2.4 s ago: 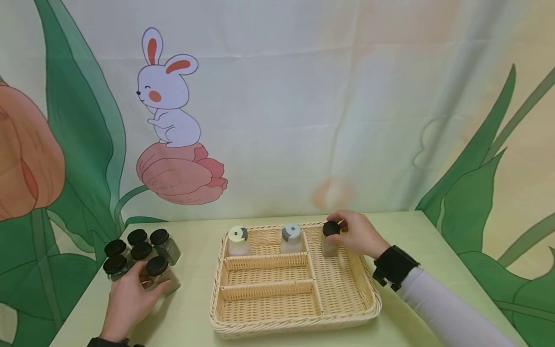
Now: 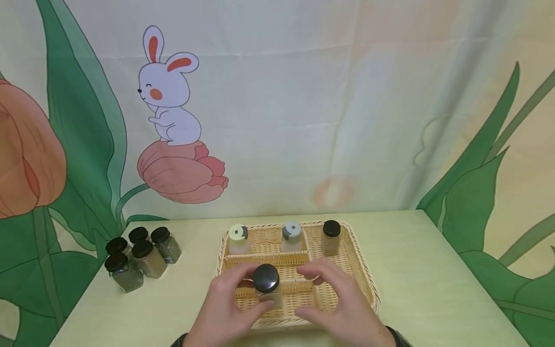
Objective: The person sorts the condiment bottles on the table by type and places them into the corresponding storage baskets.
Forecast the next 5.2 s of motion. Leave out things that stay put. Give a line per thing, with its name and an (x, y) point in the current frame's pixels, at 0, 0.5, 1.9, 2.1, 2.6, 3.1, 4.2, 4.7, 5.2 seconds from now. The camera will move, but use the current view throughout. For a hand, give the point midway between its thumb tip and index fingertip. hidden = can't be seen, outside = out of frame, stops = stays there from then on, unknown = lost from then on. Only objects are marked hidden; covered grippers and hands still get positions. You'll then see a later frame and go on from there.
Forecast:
black-lidded jar of tan spice: (268, 287) (283, 302) (293, 308) (299, 302) (323, 273) (337, 262) stops
left hand: (273, 283) (288, 298) (294, 304) (285, 295) (232, 248) (167, 229) (149, 249) stops
right hand: (296, 285) (286, 295) (288, 296) (293, 288) (319, 258) (333, 247) (333, 250) stops

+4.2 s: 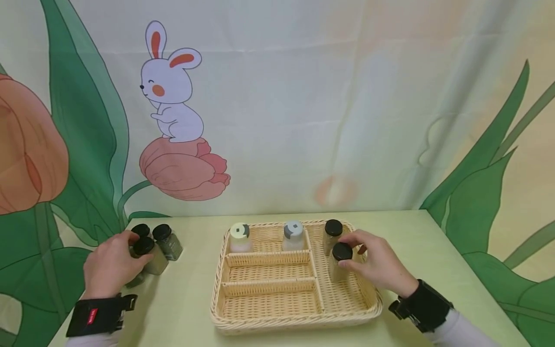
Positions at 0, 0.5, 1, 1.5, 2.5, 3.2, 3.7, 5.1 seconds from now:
black-lidded jar of brown spice: (151, 256) (151, 257) (152, 257) (154, 256) (152, 258) (144, 252) (154, 249) (271, 308)
left hand: (151, 246) (152, 245) (151, 246) (149, 247) (148, 248) (148, 242) (159, 234) (275, 290)
right hand: (335, 250) (334, 249) (332, 251) (332, 250) (334, 249) (337, 244) (331, 248) (278, 292)

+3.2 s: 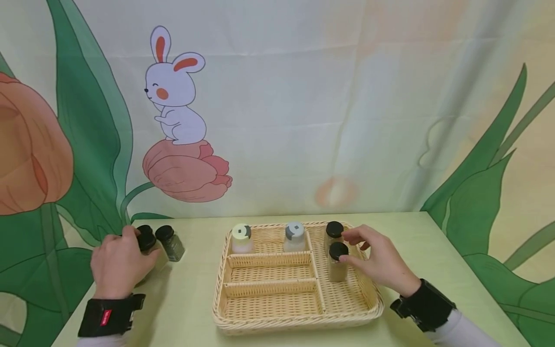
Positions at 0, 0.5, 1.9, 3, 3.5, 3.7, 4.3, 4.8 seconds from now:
black-lidded jar of brown spice: (150, 251) (162, 245) (273, 304) (288, 323) (289, 323) (289, 323) (303, 311) (328, 282)
left hand: (151, 243) (162, 235) (277, 290) (290, 306) (290, 308) (291, 308) (283, 299) (236, 253)
right hand: (338, 245) (332, 249) (280, 291) (277, 314) (278, 314) unknown

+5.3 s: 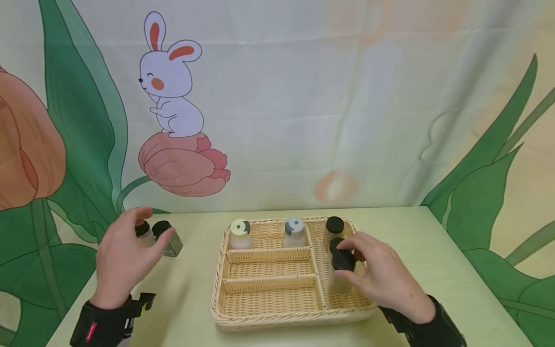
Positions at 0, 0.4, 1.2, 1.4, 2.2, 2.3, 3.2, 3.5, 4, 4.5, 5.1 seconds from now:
black-lidded jar of brown spice: (342, 271) (349, 275) (349, 282) stops
left hand: (167, 219) (132, 222) (121, 230) (122, 233) (126, 238) (125, 239) (125, 246) (125, 247) (129, 252) (131, 256) (132, 260)
right hand: (333, 259) (340, 264) (341, 271) stops

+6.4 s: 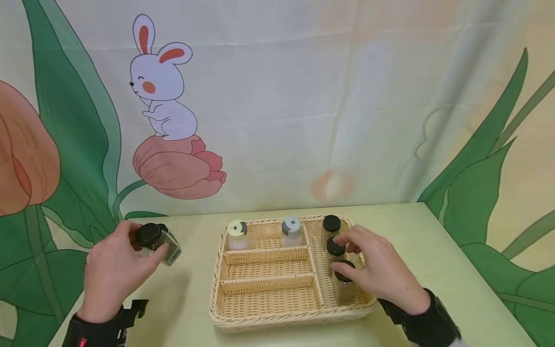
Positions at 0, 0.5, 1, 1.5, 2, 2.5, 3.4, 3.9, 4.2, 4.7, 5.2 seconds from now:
black-lidded jar of green herbs: (156, 245) (197, 248) (240, 271) (272, 304) (281, 315) (281, 316) (283, 316) (284, 310) (283, 303) (290, 277) (296, 256)
left hand: (157, 236) (198, 240) (243, 263) (274, 295) (280, 304) (280, 302) (279, 302) (283, 297) (279, 293) (262, 274) (222, 240)
right hand: (329, 251) (317, 254) (297, 268) (277, 290) (272, 300) (271, 307) (271, 306) (273, 299) (273, 290) (281, 263) (288, 243)

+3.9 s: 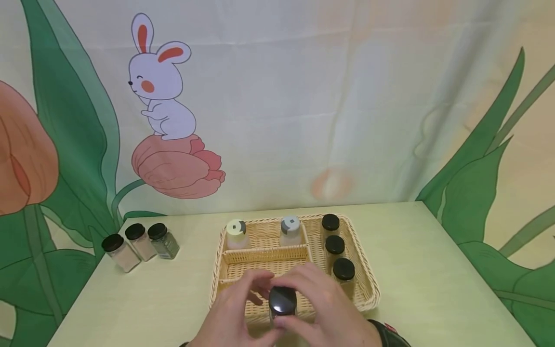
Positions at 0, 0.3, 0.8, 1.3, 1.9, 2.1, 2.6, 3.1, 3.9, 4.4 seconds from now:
black-lidded jar of green herbs: (283, 307) (282, 301) (289, 275) (295, 255) (297, 248) (298, 249) (297, 253) (297, 256) stops
left hand: (282, 295) (278, 291) (261, 272) (222, 239) (177, 224) (169, 224) (167, 225) (167, 227) stops
right hand: (272, 297) (272, 288) (280, 261) (287, 242) (290, 236) (291, 237) (290, 242) (290, 247) stops

